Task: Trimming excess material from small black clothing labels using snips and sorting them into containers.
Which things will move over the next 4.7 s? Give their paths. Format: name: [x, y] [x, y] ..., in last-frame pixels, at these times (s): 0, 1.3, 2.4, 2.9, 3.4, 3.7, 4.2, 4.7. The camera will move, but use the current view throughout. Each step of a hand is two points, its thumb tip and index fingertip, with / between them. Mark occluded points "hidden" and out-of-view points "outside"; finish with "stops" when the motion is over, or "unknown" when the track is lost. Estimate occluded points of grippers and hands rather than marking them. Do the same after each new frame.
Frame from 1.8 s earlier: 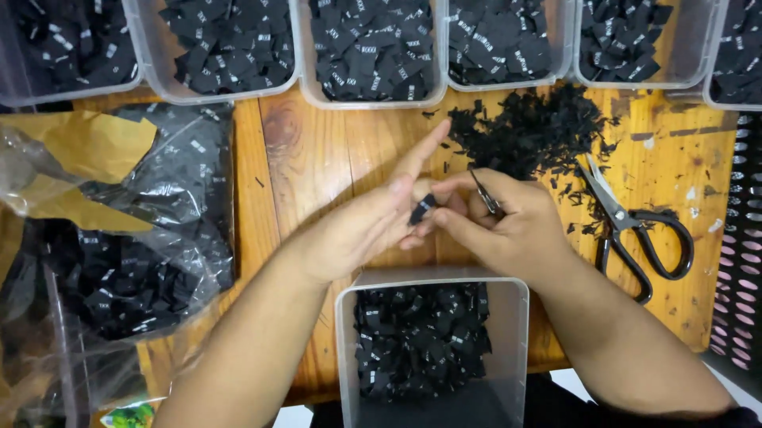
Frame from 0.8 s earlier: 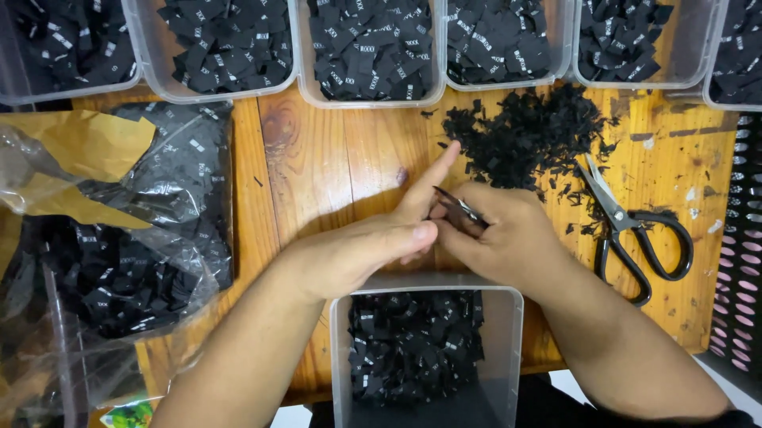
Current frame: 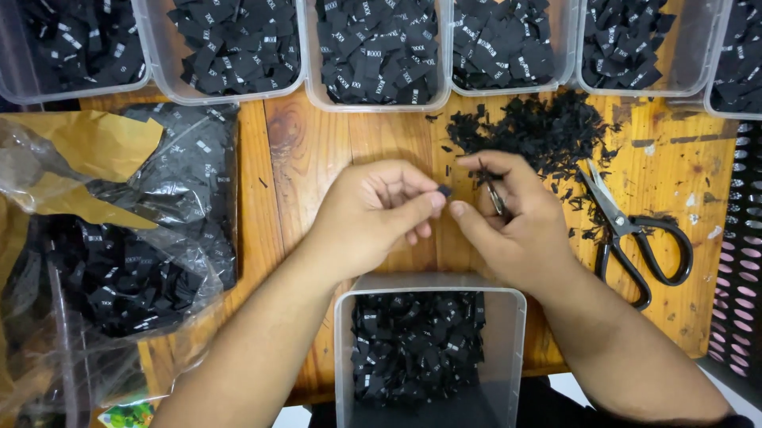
small black thread snips: [497, 199] [466, 200] stops
left hand: [436, 201]/[442, 192] [428, 185]/[434, 178] [437, 188]/[442, 194] [437, 187]/[442, 195] [438, 192]/[443, 198] [439, 193]/[441, 204] [439, 193]/[444, 202] [440, 193]/[444, 199]
right hand: [461, 205]/[463, 166] [469, 203]/[457, 215] stops

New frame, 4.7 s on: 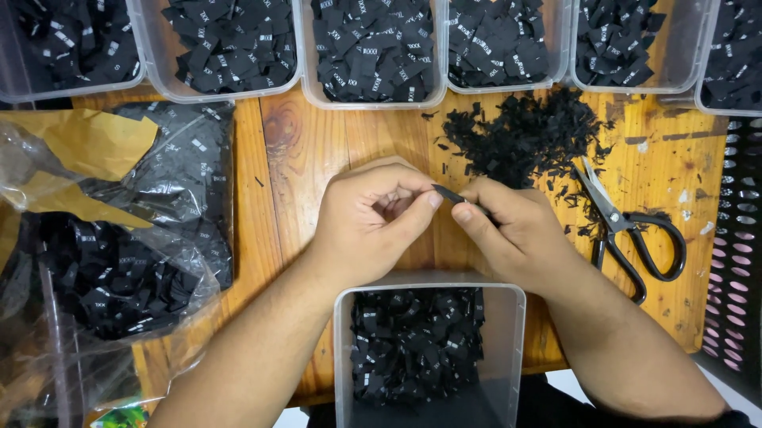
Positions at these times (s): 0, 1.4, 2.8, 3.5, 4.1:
small black thread snips: [466, 202] [484, 204] [477, 182] [466, 195] [469, 196]
small black clothing label: [437, 189] [445, 206] [442, 173] stops
left hand: [437, 191]/[442, 197] [456, 214]/[459, 204] [436, 178]/[438, 166] [430, 180]/[429, 166] [433, 182]/[432, 169]
right hand: [461, 204]/[454, 219] [458, 216]/[466, 220] [480, 187]/[462, 169] [468, 208]/[466, 190] [470, 206]/[467, 192]

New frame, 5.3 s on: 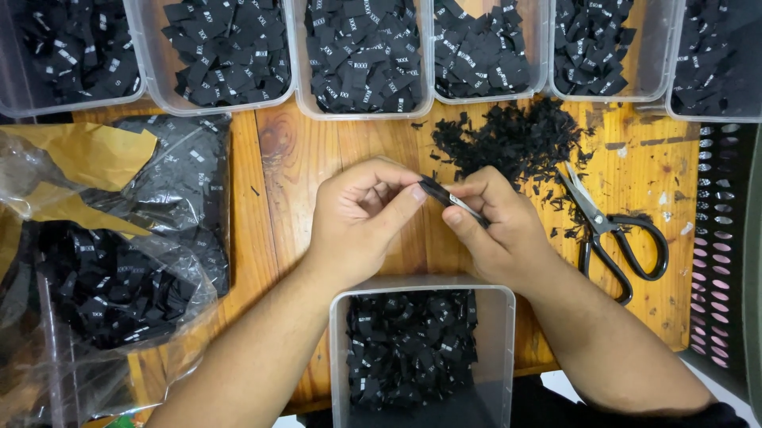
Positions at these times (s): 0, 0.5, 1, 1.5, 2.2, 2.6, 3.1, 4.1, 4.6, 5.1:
small black clothing label: [424, 183] [422, 183] [423, 177] [412, 169] [417, 175] stops
left hand: [424, 188]/[423, 181] [421, 188]/[420, 181] [420, 184]/[420, 177] [408, 176]/[408, 169] [413, 178]/[413, 168] [419, 182]/[416, 170] stops

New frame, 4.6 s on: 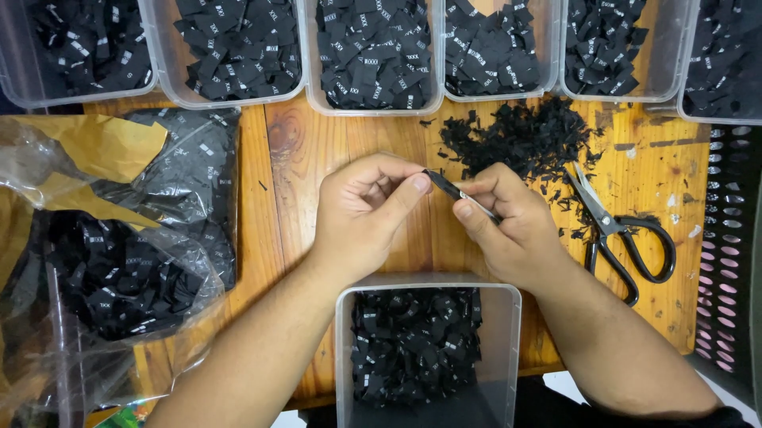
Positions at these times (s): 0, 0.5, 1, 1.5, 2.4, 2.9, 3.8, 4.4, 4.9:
left hand: [425, 179]/[426, 169] [424, 177]/[426, 169] [425, 179]/[426, 172] [423, 179]/[424, 174] [424, 182]/[426, 175] [427, 185]/[430, 180] stops

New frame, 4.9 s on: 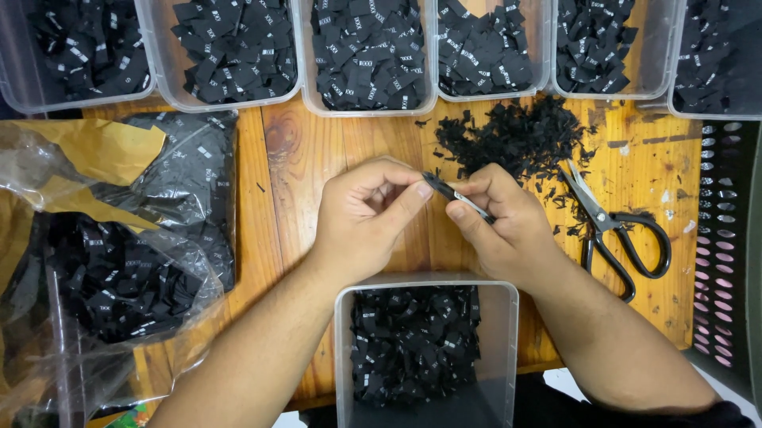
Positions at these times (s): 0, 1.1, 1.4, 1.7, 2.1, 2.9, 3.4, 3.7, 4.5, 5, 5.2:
small black clothing label: [429, 180] [417, 168] [417, 170] [419, 170] [424, 177] [424, 178] [424, 179] [423, 179] [423, 179] [427, 186] [425, 185]
left hand: [427, 184]/[429, 187] [410, 171]/[416, 163] [409, 170]/[415, 162] [413, 170]/[417, 163] [416, 181]/[422, 174] [419, 185]/[425, 182] [419, 182]/[423, 177] [419, 185]/[425, 182] stops

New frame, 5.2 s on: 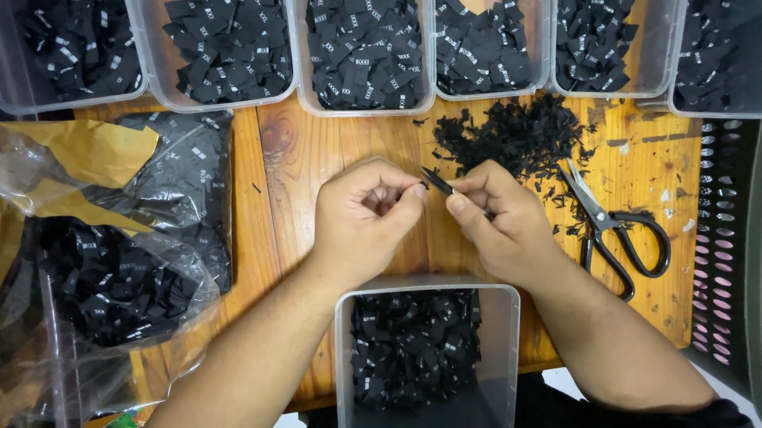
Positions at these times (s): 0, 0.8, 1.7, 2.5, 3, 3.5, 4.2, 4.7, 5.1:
small black thread snips: [455, 193] [452, 197] [454, 194] [454, 194] [455, 194] [455, 193] [477, 181] [480, 166] [463, 184]
small black clothing label: [424, 184] [421, 180] [423, 177] [423, 176] [426, 176] [417, 169] [421, 169] [404, 167] [229, 117]
left hand: [422, 184]/[424, 187] [419, 186]/[420, 192] [418, 181]/[425, 176] [417, 183]/[422, 178] [418, 182]/[423, 177] [413, 171]/[419, 166] [393, 169]/[418, 154] [404, 173]/[408, 144] [237, 124]/[205, 122]
right hand: [460, 200]/[452, 194] [449, 202]/[444, 194] [454, 201]/[449, 191] [454, 200]/[448, 193] [459, 195]/[451, 193] [460, 199]/[451, 191] [461, 199]/[472, 159] [467, 178]/[474, 144] [449, 196]/[459, 173]

